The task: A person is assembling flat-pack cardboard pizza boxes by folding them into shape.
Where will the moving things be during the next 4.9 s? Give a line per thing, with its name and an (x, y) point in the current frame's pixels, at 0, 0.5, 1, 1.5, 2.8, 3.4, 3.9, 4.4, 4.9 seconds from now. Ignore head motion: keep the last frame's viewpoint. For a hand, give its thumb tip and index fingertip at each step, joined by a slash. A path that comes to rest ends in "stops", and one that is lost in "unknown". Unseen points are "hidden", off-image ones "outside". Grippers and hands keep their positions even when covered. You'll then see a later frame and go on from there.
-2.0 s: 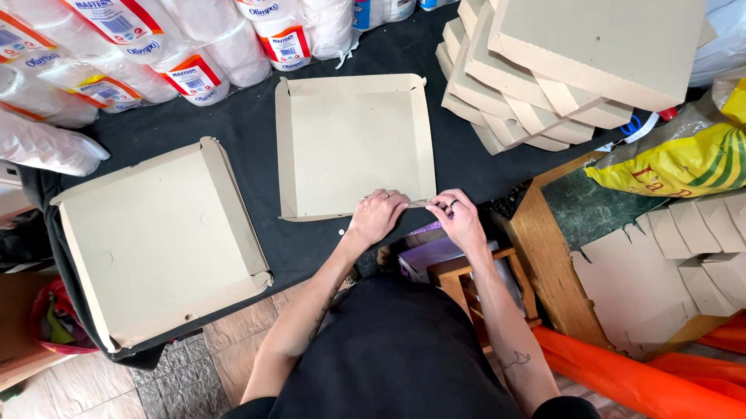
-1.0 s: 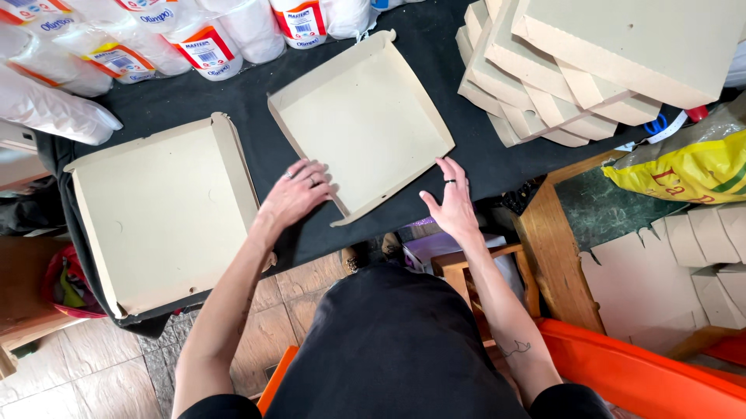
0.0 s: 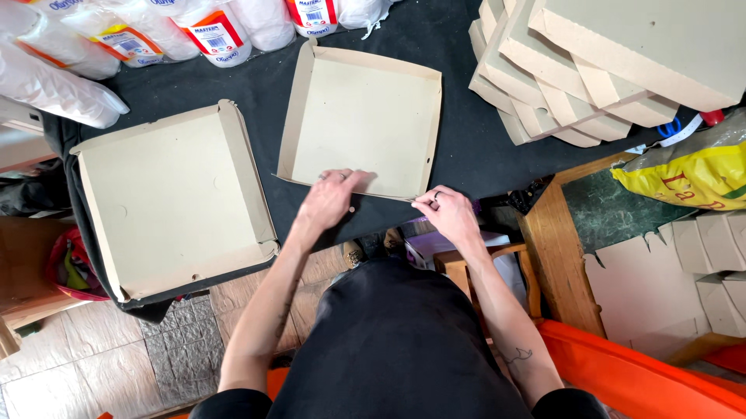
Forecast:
brown cardboard pizza box tray: (361, 121) (370, 122) (364, 123) (364, 124) (350, 124) (388, 114) (381, 116) (642, 0) outside
left hand: (349, 186)/(368, 177) (339, 196)/(332, 184) (397, 195)/(387, 194) (346, 187)/(360, 174) (381, 201)/(375, 195) (403, 203)/(410, 200) (252, 176)/(240, 133) outside outside
right hand: (416, 205)/(417, 202) (437, 193)/(446, 162) (418, 205)/(421, 203) (416, 203)/(417, 201) (395, 203)/(397, 202) (446, 166)/(437, 173) (482, 178)/(480, 161) outside outside

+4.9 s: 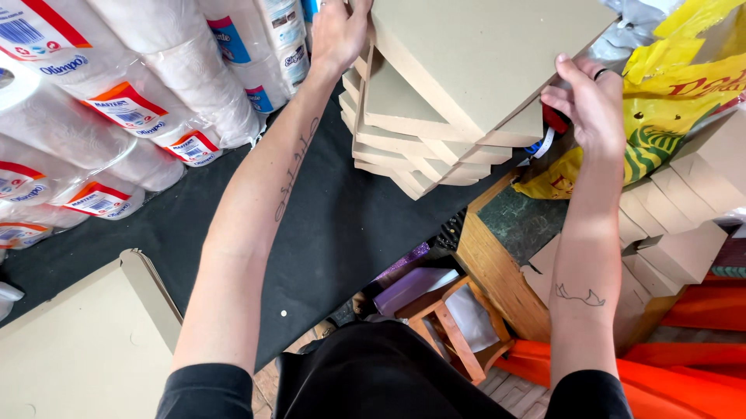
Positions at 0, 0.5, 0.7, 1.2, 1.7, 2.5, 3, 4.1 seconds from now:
brown cardboard pizza box tray: (484, 41) (457, 81) stops
brown cardboard pizza box tray: (82, 355) (82, 355) (82, 355) (82, 355) (77, 380) (77, 380) (80, 380) (244, 249)
left hand: outside/(361, 3) (313, 110)/(318, 123) (287, 255)/(283, 249) (198, 392)/(192, 381) (196, 402)/(187, 396) (195, 403)/(188, 390) outside/(114, 414) (265, 324)/(271, 323)
right hand: (563, 54)/(565, 65) (538, 106)/(551, 95) (387, 219)/(392, 216) (224, 399)/(221, 394) (210, 408)/(197, 392) (201, 406)/(191, 398) (201, 407)/(193, 402) (322, 269)/(329, 257)

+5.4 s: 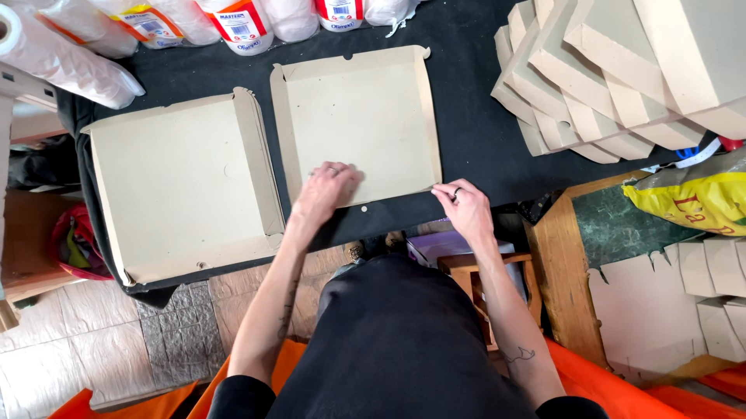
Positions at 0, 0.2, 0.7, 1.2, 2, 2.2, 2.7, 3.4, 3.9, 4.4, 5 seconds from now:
brown cardboard pizza box tray: (356, 126) (365, 127) (382, 119) (388, 118) (386, 118) (391, 117) (388, 126) (366, 129) (366, 129) (383, 121) (381, 123)
left hand: (344, 186)/(354, 182) (305, 194)/(320, 184) (406, 207)/(393, 202) (416, 200)/(412, 203) (382, 190)/(394, 188) (310, 166)/(324, 158) (385, 209)/(371, 197) (400, 204)/(400, 205) (387, 201)/(395, 198) (338, 192)/(338, 180) (404, 203)/(400, 201)
right hand: (435, 193)/(432, 189) (449, 179)/(448, 169) (413, 223)/(416, 220) (431, 215)/(434, 214) (430, 212)/(432, 210) (449, 202)/(451, 199) (404, 231)/(408, 212) (424, 215)/(424, 212) (418, 211)/(421, 206) (437, 203)/(451, 170) (425, 214)/(431, 213)

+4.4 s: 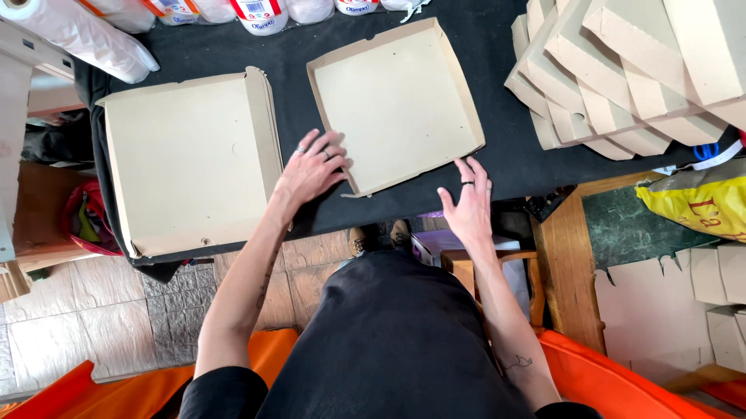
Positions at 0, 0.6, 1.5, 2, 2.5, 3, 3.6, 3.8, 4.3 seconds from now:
brown cardboard pizza box tray: (394, 107) (392, 109) (452, 83) (575, 57) outside outside outside stops
left hand: (345, 176)/(346, 163) (410, 189)/(407, 188) (409, 184)/(422, 175) (408, 143)/(343, 38) outside outside (501, 61)/(505, 78) (508, 61)/(512, 82) (532, 48)/(537, 58)
right hand: (443, 191)/(460, 159) (431, 203)/(437, 202) (448, 185)/(447, 169) (649, 178)/(629, 204) outside outside outside outside/(741, 98) (723, 84)/(705, 86)

